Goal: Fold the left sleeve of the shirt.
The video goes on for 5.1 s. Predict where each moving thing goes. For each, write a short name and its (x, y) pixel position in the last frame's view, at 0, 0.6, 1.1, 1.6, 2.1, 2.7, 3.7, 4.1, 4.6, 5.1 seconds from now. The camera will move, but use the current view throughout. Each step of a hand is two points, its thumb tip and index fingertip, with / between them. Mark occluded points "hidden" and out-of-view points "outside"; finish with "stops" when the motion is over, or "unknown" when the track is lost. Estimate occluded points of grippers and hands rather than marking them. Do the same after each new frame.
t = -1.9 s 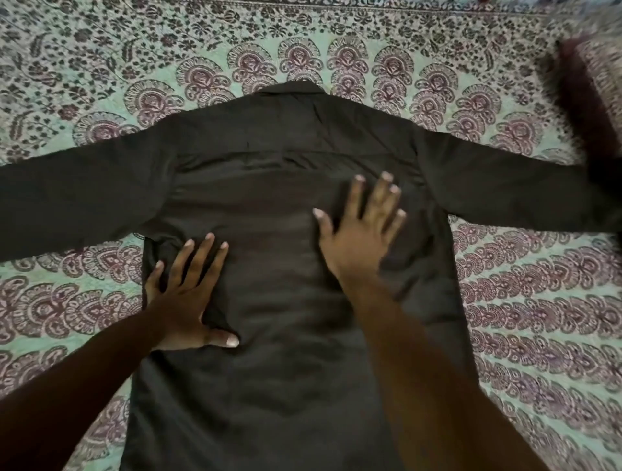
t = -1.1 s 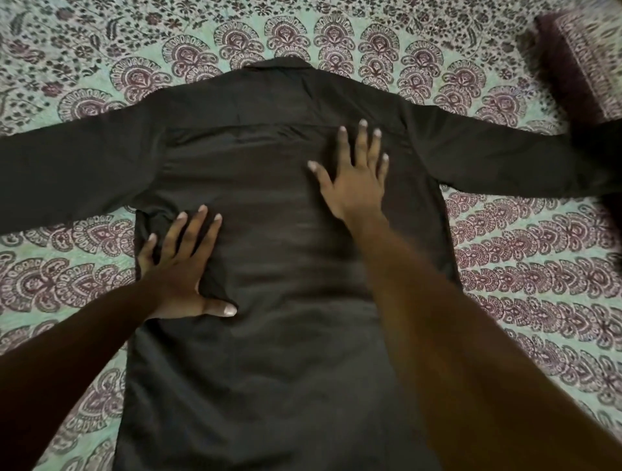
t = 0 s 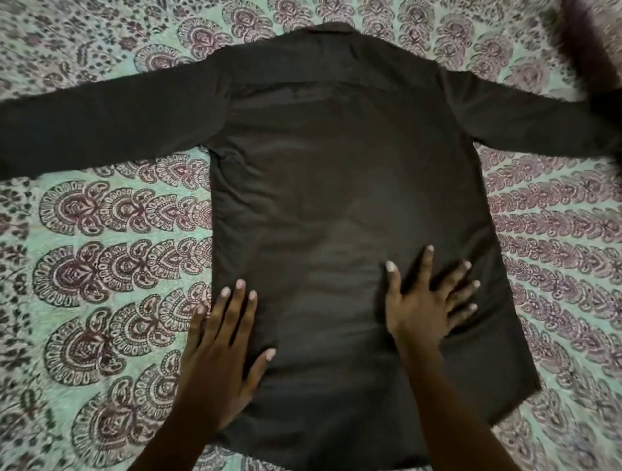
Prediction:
left hand: (269, 347)/(248, 295) (271, 373)/(243, 312) (316, 380)/(282, 324) (347, 396)/(290, 326) (334, 409)/(292, 352) (307, 458)/(262, 404) (313, 459)/(267, 400) (312, 460)/(266, 401) (277, 464)/(240, 420) (320, 440)/(300, 370)
right hand: (394, 265)/(430, 250) (389, 308)/(415, 276) (438, 314)/(461, 278) (386, 302)/(393, 262) (401, 316)/(434, 277) (437, 403)/(459, 355) (421, 351)/(436, 305) (456, 360)/(497, 321) outside/(306, 457) (394, 360)/(404, 319)

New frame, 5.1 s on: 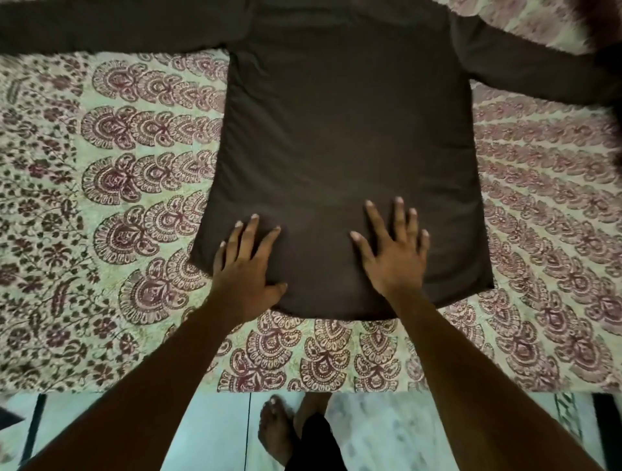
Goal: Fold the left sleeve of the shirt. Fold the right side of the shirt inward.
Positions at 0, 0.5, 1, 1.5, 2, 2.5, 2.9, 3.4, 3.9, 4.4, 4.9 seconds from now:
dark brown long-sleeved shirt: (350, 136) (350, 136) (350, 136) (350, 136) (350, 136) (350, 136) (350, 136) (298, 68) (339, 103) (346, 152) (343, 134)
left hand: (285, 288)/(276, 227) (353, 287)/(331, 211) (358, 282)/(331, 216) (328, 292)/(326, 226) (246, 242)/(250, 197) (113, 120)/(110, 103) outside (16, 3)/outside (136, 59)/(121, 16) (252, 47)/(252, 45) (308, 54)/(300, 46)
right hand: (358, 236)/(373, 207) (420, 220)/(444, 196) (424, 288)/(449, 253) (411, 230)/(440, 208) (264, 187)/(271, 155) (192, 123)/(196, 106) (64, 68)/(65, 43) outside/(44, 0) outside (350, 47)/(347, 45) (498, 14)/(507, 21)

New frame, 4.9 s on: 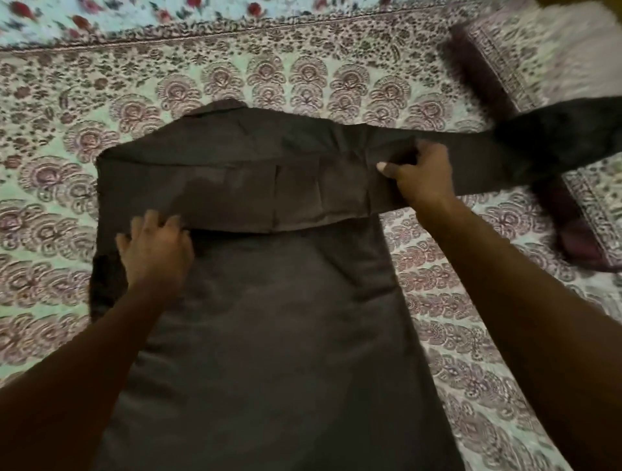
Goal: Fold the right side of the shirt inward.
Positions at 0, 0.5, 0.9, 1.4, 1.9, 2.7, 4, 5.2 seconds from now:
dark brown long-sleeved shirt: (253, 301) (280, 278) (280, 272) (283, 271) (283, 271) (287, 265) (309, 262) (316, 271)
left hand: (180, 239)/(169, 232) (261, 213)/(254, 209) (277, 205)/(275, 200) (291, 212)/(288, 196) (218, 227)/(194, 200) (183, 260)/(161, 229) stops
right hand: (374, 164)/(388, 158) (439, 144)/(441, 137) (429, 167)/(452, 128) (369, 167)/(379, 153) (276, 206)/(272, 175) (160, 149)/(182, 144) (210, 158)/(213, 147) (182, 195)/(188, 163)

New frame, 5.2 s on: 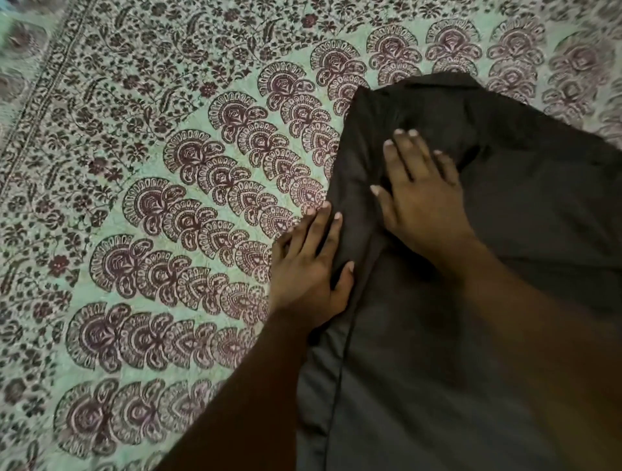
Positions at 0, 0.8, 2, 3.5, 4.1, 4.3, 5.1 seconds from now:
dark brown long-sleeved shirt: (457, 311) (457, 311) (454, 344) stops
left hand: (348, 262)/(334, 215) outside/(303, 431) outside outside/(297, 413) (308, 456)/(300, 308) stops
right hand: (376, 184)/(394, 145) (327, 380)/(342, 323) outside (326, 364)/(320, 304) (336, 256)/(336, 203) (332, 209)/(340, 157) (322, 170)/(342, 117)

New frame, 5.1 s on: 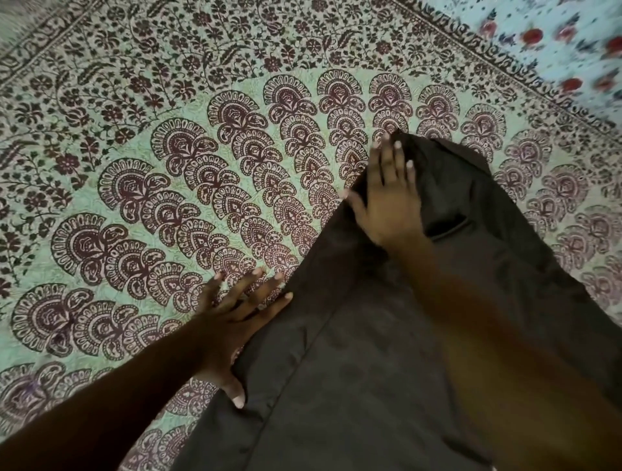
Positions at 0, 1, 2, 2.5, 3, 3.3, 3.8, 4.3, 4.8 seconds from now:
dark brown long-sleeved shirt: (398, 354) (398, 354) (398, 354) (398, 354) (368, 334) (377, 340) (392, 380) (379, 396) (376, 381)
left hand: (247, 409)/(283, 290) outside/(234, 409) (355, 411)/(374, 362) (421, 360)/(432, 290) (430, 366)/(435, 291) (426, 366)/(434, 290) (459, 299)/(459, 321) (276, 395)/(296, 395) (235, 447)/(264, 382)
right hand: (346, 187)/(379, 150) (269, 365)/(289, 325) (432, 432)/(439, 411) (579, 376)/(591, 377) (594, 380)/outside (611, 387)/outside (487, 452)/(490, 430) outside outside

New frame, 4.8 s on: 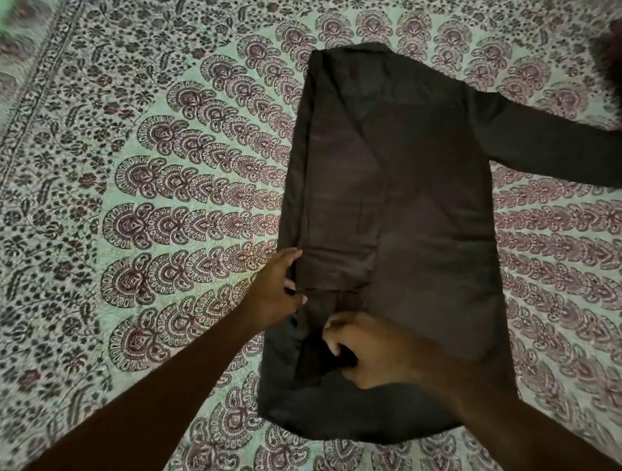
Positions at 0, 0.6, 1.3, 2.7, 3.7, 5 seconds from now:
left hand: (302, 302)/(301, 253) (317, 349)/(303, 267) (316, 360)/(298, 266) (316, 231)/(308, 189) (314, 230)/(308, 188) (322, 245)/(310, 214)
right hand: (347, 368)/(341, 354) (337, 332)/(332, 306) (326, 281)/(311, 248) (333, 196)/(327, 165) (317, 115)/(321, 83) (339, 278)/(345, 240)

